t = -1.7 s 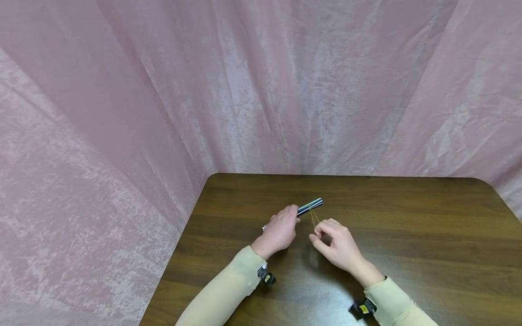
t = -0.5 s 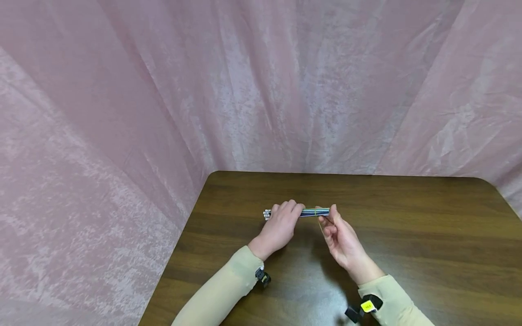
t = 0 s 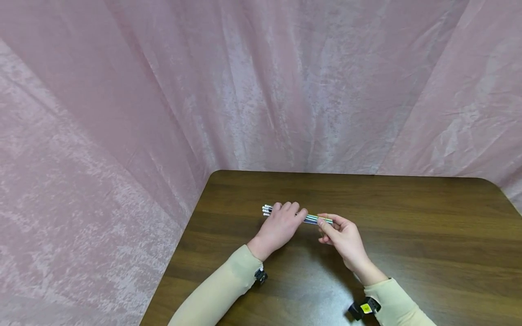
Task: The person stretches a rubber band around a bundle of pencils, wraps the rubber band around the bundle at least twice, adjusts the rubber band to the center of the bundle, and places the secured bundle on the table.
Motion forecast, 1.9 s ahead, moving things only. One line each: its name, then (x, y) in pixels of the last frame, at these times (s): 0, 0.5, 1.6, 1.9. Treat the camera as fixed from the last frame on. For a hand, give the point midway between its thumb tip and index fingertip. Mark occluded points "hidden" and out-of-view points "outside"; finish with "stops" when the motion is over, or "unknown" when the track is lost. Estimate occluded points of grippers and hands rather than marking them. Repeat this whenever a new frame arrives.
bundle of pencils: (298, 216) (300, 218) (307, 226) (306, 224)
yellow rubber band: (318, 220) (319, 221) (326, 228) (326, 226)
left hand: (298, 215) (298, 215) (302, 227) (301, 225)
right hand: (315, 219) (317, 219) (328, 223) (327, 223)

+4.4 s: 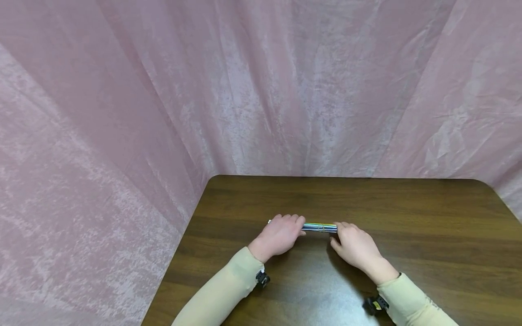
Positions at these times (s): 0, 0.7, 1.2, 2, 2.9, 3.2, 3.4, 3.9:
right hand: (331, 231) (325, 233) (328, 233) (324, 235) (316, 235) (318, 235) (318, 239) (314, 239)

